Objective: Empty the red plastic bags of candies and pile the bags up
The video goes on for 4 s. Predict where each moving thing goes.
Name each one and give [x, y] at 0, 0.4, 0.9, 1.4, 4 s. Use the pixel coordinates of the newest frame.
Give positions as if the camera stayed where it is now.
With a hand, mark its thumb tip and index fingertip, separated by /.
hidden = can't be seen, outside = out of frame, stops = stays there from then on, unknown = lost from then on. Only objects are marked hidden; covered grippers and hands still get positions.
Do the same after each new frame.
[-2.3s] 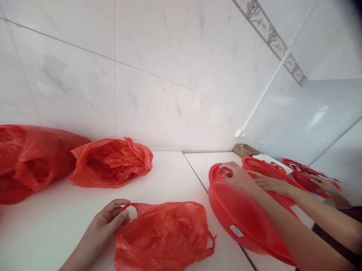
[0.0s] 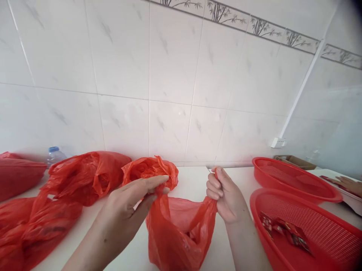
red plastic bag: [181, 232] [179, 237] [185, 235] [186, 238] [181, 225]
left hand: [155, 195]/[166, 178] [163, 197]/[169, 200] [180, 209]/[186, 205] [182, 205]/[186, 217] unknown
right hand: [218, 168]/[215, 173] [193, 194]/[182, 183] [186, 191]/[181, 209] [193, 188]/[179, 200] [183, 206]/[180, 207]

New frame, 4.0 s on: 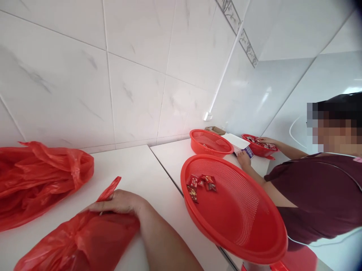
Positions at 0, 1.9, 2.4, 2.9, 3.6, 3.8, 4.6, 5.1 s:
red plastic bag: [85, 242] outside [75, 268] outside outside [78, 263] [94, 266] outside
right hand: [86, 216]/[88, 215] [42, 252]/[47, 256] [51, 245]/[52, 235] [59, 234]/[68, 229] [71, 226]/[63, 230] [69, 222]/[66, 216] [55, 244]/[63, 225] [64, 221]/[68, 222]

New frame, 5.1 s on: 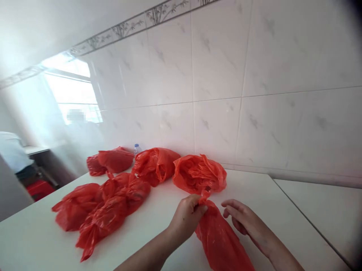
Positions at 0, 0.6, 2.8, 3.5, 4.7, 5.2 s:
red plastic bag: [221, 237] [147, 221] [151, 213] stops
red plastic bag: hidden hidden [193, 169] [212, 197] [207, 222] [225, 235]
left hand: [203, 208]/[207, 213] [145, 229]/[156, 204] [181, 164]/[179, 168] [190, 174]/[188, 174] [176, 198]/[176, 184] [203, 232]/[220, 210]
right hand: [226, 205]/[222, 207] [227, 211]/[225, 214] [223, 207]/[227, 192] [260, 226]/[264, 238] [278, 243]/[281, 244] [292, 235]/[293, 239]

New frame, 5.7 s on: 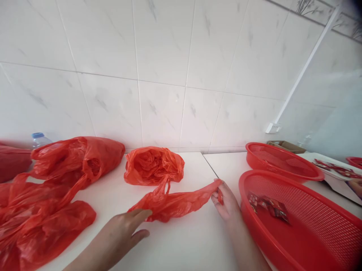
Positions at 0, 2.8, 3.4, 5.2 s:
red plastic bag: [173, 203] [177, 214] [178, 225] hidden
left hand: [145, 226]/[151, 213] [143, 200]/[158, 195] [152, 235]/[170, 222] unknown
right hand: [215, 182]/[216, 184] [196, 229]/[196, 232] [197, 212]/[193, 213] unknown

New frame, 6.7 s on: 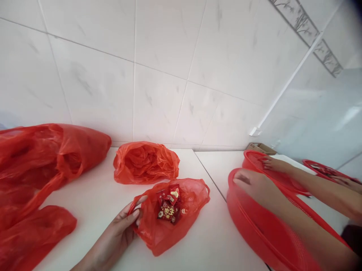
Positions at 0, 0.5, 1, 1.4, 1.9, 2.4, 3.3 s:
red plastic bag: [170, 213] [169, 213] [171, 213] [167, 216] [170, 212] [167, 190] [174, 222]
handful of red wrapped candies: [170, 205] [170, 205] [170, 205] [170, 205] [170, 205] [170, 207] [169, 213]
left hand: [140, 210]/[145, 195] [143, 213]/[145, 195] [143, 210]/[146, 195] [142, 213]/[147, 194] [141, 207]/[145, 190] [130, 156]/[132, 149] [171, 189]/[175, 184]

